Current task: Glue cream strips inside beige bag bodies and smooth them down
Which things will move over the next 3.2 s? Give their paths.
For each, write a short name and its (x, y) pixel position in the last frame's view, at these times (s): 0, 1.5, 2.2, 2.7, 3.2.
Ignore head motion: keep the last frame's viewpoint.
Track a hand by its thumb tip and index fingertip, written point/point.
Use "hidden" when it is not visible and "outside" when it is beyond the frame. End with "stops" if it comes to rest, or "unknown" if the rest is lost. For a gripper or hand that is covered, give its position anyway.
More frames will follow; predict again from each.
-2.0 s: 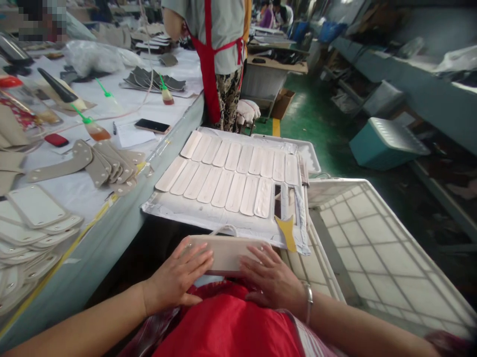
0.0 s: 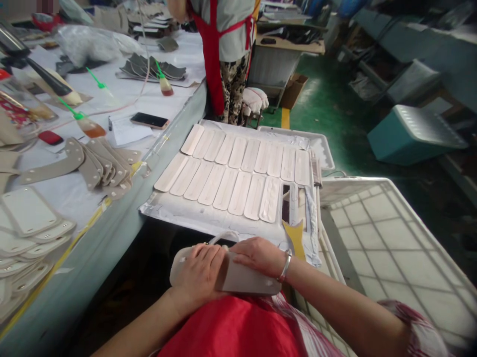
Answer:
beige bag body: (224, 273) hidden (163, 237) outside outside

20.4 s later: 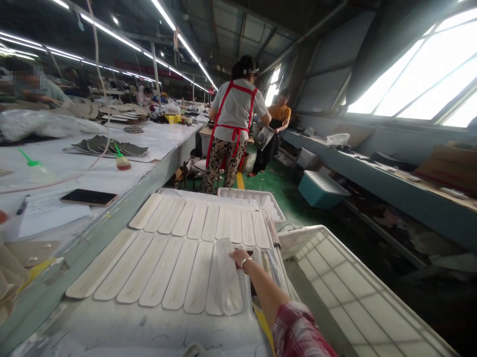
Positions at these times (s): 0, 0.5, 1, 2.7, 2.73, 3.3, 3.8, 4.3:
cream oblong strip: hidden (278, 305) hidden outside outside outside outside outside

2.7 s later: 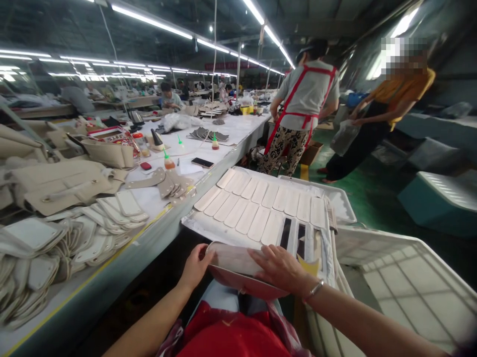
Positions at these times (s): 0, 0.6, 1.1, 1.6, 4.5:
beige bag body: (244, 280) (239, 266) (247, 270) stops
cream oblong strip: (238, 260) (244, 263) (249, 265) (248, 264) (246, 267)
left hand: (212, 250)/(210, 247) (220, 253)/(222, 242) (243, 296)/(249, 276) (243, 290)/(263, 274) (216, 250)/(206, 260)
right hand: (257, 274)/(249, 250) (254, 275)/(246, 254) (292, 263)/(284, 251) (288, 275)/(279, 270) (300, 268)/(295, 289)

